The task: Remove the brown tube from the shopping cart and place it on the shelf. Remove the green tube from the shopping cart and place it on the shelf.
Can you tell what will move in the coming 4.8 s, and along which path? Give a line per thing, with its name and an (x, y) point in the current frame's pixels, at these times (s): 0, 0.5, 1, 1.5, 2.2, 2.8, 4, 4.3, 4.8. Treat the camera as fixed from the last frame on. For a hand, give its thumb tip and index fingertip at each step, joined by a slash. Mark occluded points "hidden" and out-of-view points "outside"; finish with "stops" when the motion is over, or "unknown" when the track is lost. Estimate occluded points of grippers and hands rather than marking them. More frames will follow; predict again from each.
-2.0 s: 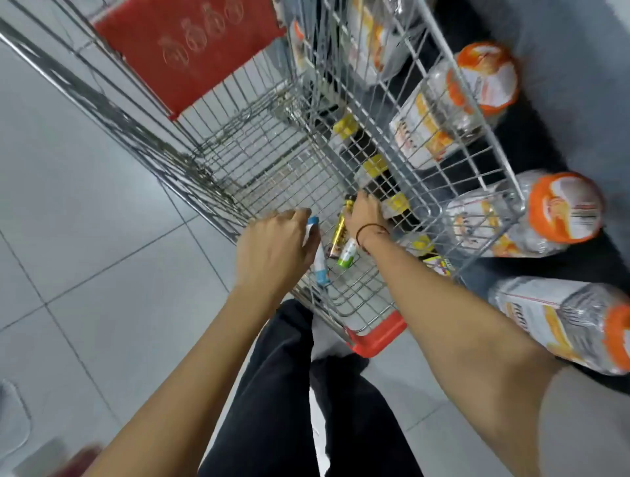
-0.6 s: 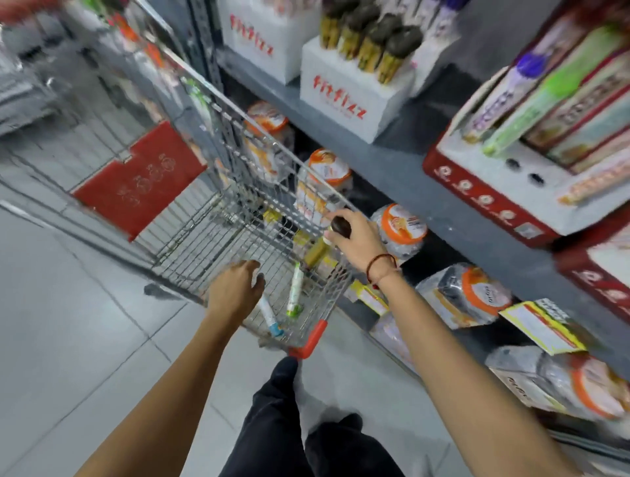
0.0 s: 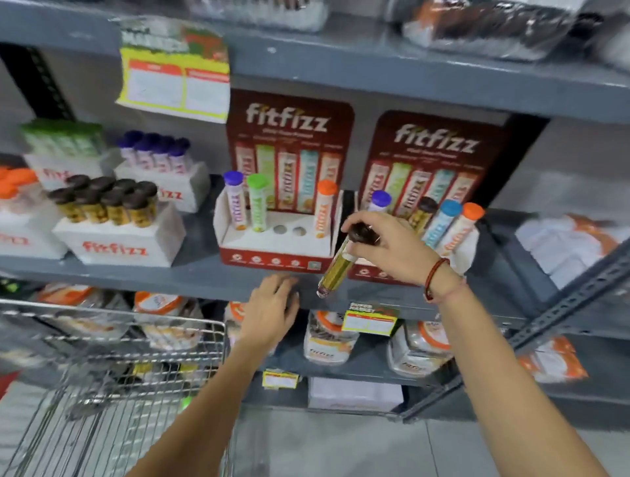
brown fitfizz tube: (343, 262) (363, 255) (353, 248) (301, 203) (283, 205) (282, 205) hidden hidden hidden
green fitfizz tube: (185, 404) (185, 404) (185, 404) (185, 404) (185, 404) (185, 404) (185, 404) (192, 433) (181, 428)
left hand: (292, 299)/(293, 283) (307, 308)/(313, 285) (303, 306)/(304, 281) (259, 293)/(248, 272) (254, 297)/(247, 273) (240, 294)/(235, 275) (108, 473)/(93, 466) (107, 469)/(93, 466) (111, 471)/(103, 475)
right hand: (347, 248)/(339, 232) (364, 243)/(367, 229) (343, 215)/(358, 216) (291, 174)/(307, 179) (270, 188)/(283, 183) (275, 189)/(291, 176) (179, 424)/(190, 396) (177, 410)/(188, 389) (171, 408)/(181, 396)

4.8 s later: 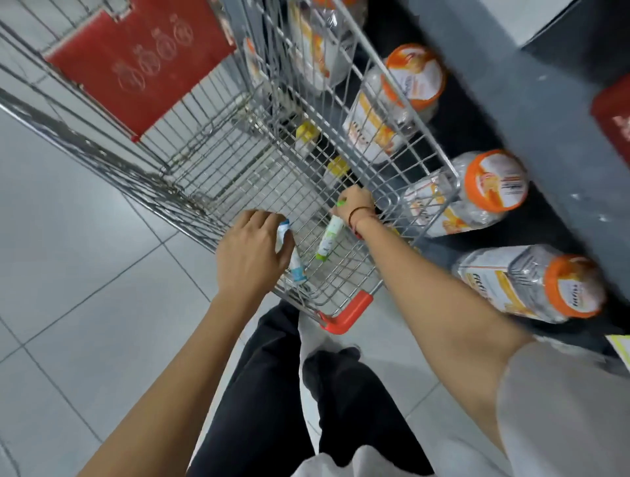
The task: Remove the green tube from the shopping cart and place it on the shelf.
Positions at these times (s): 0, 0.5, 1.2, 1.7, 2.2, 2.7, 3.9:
green fitfizz tube: (332, 231) (456, 186) outside outside outside outside outside
left hand: (288, 231)/(279, 226) (367, 226)/(363, 192) outside outside outside outside outside
right hand: (332, 206)/(342, 201) (485, 174)/(496, 156) outside outside outside outside outside

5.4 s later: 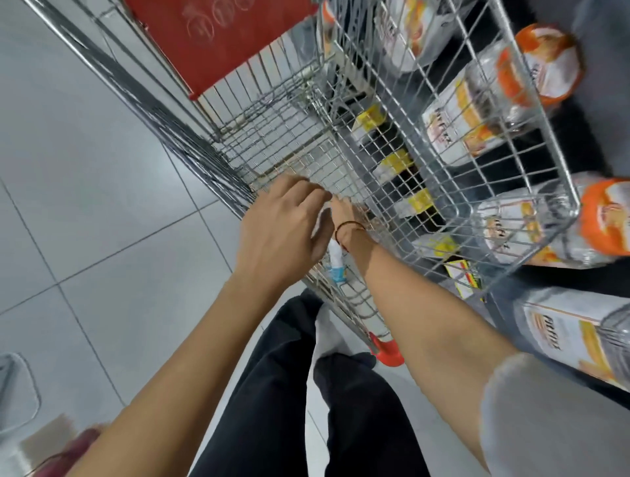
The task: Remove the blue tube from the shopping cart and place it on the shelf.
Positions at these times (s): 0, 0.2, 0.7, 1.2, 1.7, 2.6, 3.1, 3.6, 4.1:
blue fitfizz tube: (336, 254) (337, 255) (373, 251) outside hidden hidden hidden hidden hidden
left hand: (326, 209)/(322, 199) (326, 211)/(322, 205) (324, 215)/(320, 210) (549, 236)/(575, 199) outside outside outside outside outside
right hand: (325, 210)/(328, 198) (325, 217)/(326, 211) (380, 244)/(381, 223) outside unknown

